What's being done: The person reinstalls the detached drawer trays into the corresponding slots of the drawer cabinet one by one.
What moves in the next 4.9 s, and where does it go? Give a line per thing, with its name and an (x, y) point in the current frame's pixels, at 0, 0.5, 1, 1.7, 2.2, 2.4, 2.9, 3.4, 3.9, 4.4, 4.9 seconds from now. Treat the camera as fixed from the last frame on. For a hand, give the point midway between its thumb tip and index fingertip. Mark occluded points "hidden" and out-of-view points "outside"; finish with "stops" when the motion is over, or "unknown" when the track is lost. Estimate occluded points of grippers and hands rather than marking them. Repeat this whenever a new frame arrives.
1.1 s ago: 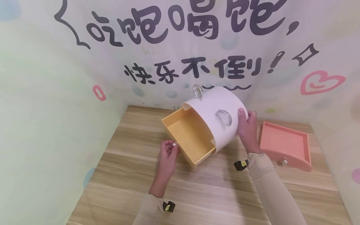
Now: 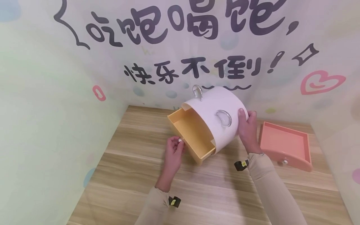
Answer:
yellow drawer tray: (191, 134) (192, 134) (194, 133) (196, 131) (197, 130) (197, 130) (198, 130) stops
left hand: (181, 140) (184, 138) (186, 137) (191, 134) (192, 132) (193, 131) (194, 131) (194, 130) (194, 130) (188, 125) (179, 109)

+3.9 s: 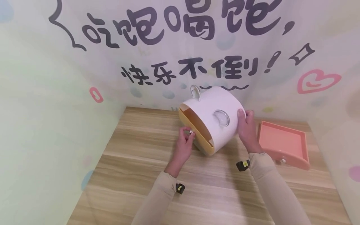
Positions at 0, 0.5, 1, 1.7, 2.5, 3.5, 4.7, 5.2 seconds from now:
yellow drawer tray: (196, 131) (203, 133) stops
left hand: (192, 131) (186, 126) (176, 110) (177, 100) (186, 96) (186, 100) (185, 105) (190, 97)
right hand: (240, 112) (240, 112) (241, 112) (267, 137) (282, 164) (278, 160) stops

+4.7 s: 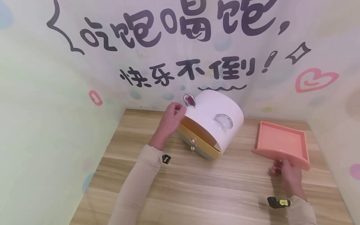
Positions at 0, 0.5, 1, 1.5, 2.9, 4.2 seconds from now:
white drawer cabinet with ears: (213, 119) (213, 119) (213, 119) (212, 120) (207, 118) (202, 116)
pink drawer tray: (282, 144) (281, 145) (282, 145) (280, 144) (278, 142) (274, 137)
left hand: (184, 107) (188, 98) (191, 101) (190, 102) (186, 110) (183, 116)
right hand: (279, 157) (279, 158) (279, 158) (280, 159) (284, 157) (290, 154)

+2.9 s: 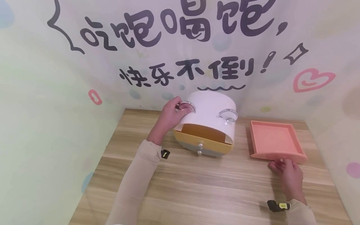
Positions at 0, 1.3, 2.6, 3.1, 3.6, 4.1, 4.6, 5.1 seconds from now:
white drawer cabinet with ears: (206, 117) (202, 116) (191, 119) stops
pink drawer tray: (276, 141) (273, 137) (260, 134) (252, 132) (245, 131) (239, 134) (234, 134) (232, 134)
left hand: (185, 109) (182, 116) (188, 121) stops
right hand: (282, 156) (288, 153) (282, 145) (274, 141) (269, 141) (264, 141) (259, 140) (256, 138)

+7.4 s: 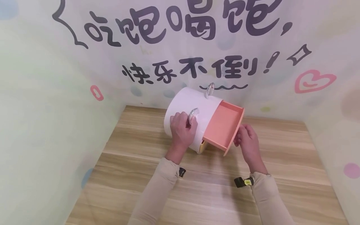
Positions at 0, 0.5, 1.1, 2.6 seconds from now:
pink drawer tray: (224, 127) (222, 126) (218, 124) (211, 125)
right hand: (237, 126) (233, 125) (225, 122) (215, 119)

